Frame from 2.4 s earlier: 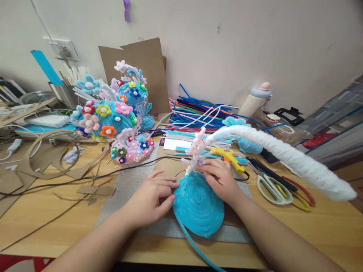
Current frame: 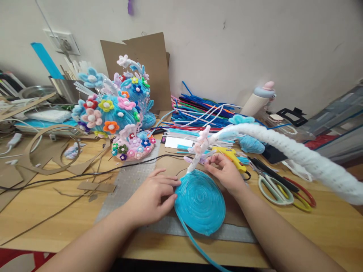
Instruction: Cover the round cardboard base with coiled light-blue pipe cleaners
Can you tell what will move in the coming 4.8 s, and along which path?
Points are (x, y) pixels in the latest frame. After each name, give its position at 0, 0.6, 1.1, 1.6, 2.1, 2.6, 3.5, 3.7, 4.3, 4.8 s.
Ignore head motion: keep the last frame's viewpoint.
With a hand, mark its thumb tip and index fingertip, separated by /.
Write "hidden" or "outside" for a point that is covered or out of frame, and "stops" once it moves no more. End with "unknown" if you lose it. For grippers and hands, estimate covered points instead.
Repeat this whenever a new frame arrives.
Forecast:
left hand: (176, 198)/(171, 206) (176, 198)/(171, 205) (176, 197)/(171, 206) (176, 197)/(171, 207) (176, 197)/(172, 207) (176, 198)/(173, 207) (161, 204)/(176, 185) (160, 222)/(174, 199) (160, 230)/(177, 211) (161, 228)/(177, 221)
right hand: (204, 165)/(210, 165) (224, 152)/(225, 162) (231, 151)/(230, 164) (224, 159)/(225, 159) (202, 193)/(186, 188) (195, 194)/(186, 195) (196, 210)/(178, 196) (196, 215)/(184, 212) (209, 232)/(215, 192) (213, 226)/(216, 192)

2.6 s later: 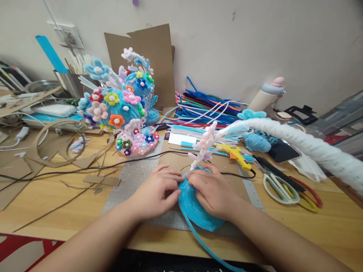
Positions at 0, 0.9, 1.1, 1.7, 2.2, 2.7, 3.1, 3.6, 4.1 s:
round blue-coiled base with white stem: (202, 199) (201, 200) (203, 199) (204, 198) (204, 198) (203, 197) (215, 221) (223, 226) (217, 216)
light-blue pipe cleaner: (204, 246) (204, 246) (204, 246) (204, 246) (204, 246) (204, 246) outside outside (219, 259)
left hand: (180, 193)/(177, 202) (165, 199)/(179, 181) (164, 216)/(177, 194) (163, 224)/(180, 206) (165, 222)/(180, 215) (179, 210)/(183, 171) (193, 252)/(192, 194) outside/(203, 206) (187, 220)/(210, 212)
right hand: (198, 190)/(190, 191) (199, 205)/(182, 192) (200, 210)/(187, 207) (212, 227)/(219, 189) (216, 222)/(220, 189) (217, 221)/(225, 181) (233, 252)/(234, 190) (247, 264)/(230, 205) (243, 257)/(224, 200)

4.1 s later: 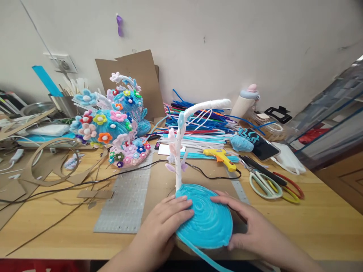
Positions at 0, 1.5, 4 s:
yellow hot glue gun: (221, 157) (228, 148) hidden
light-blue pipe cleaner: (208, 259) (195, 247) (200, 251)
right hand: (225, 252)/(211, 202) (227, 160)/(235, 144) unknown

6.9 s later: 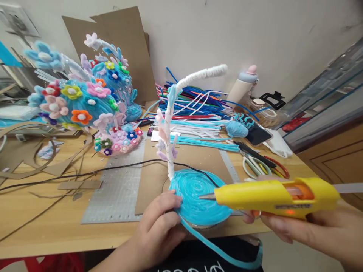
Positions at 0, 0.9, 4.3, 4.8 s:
round blue-coiled base with white stem: (200, 198) (199, 197) (196, 192) (195, 190)
yellow hot glue gun: (275, 198) (234, 206) hidden hidden
light-blue pipe cleaner: (222, 255) (217, 251) (215, 248) (212, 244)
left hand: (185, 226)/(182, 223) (184, 228)/(179, 225) (171, 212)/(174, 216) (169, 210)/(169, 213)
right hand: (266, 226)/(265, 226) (231, 226)/(210, 208) unknown

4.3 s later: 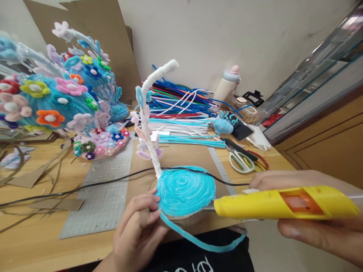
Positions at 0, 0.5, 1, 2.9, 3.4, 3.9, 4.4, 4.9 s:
round blue-coiled base with white stem: (185, 191) (184, 190) (182, 189) (181, 188) stops
yellow hot glue gun: hidden hidden (272, 239) (292, 221) hidden hidden (302, 210) (297, 195)
light-blue pipe cleaner: (204, 246) (202, 242) (196, 241) (198, 239) stops
left hand: (161, 215)/(163, 219) (158, 213)/(158, 217) (157, 213)/(156, 216) (156, 211)/(156, 213) stops

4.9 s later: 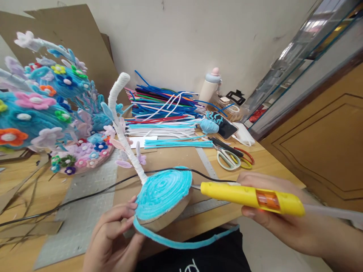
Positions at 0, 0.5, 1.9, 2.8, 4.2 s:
round blue-coiled base with white stem: (164, 195) (164, 195) (158, 194) (165, 197) (162, 202)
yellow hot glue gun: (252, 198) (244, 183) (214, 152) (196, 152) (196, 152)
light-blue pipe cleaner: (181, 246) (181, 246) (180, 245) (172, 244) (165, 225)
left hand: (139, 223)/(138, 225) (138, 222)/(137, 223) (136, 221)/(133, 218) (143, 229)/(139, 231) (137, 232)/(143, 227)
right hand: (239, 204)/(249, 209) (236, 188)/(241, 197) (210, 155)/(212, 165) (195, 255)/(174, 246) (203, 217)/(183, 222)

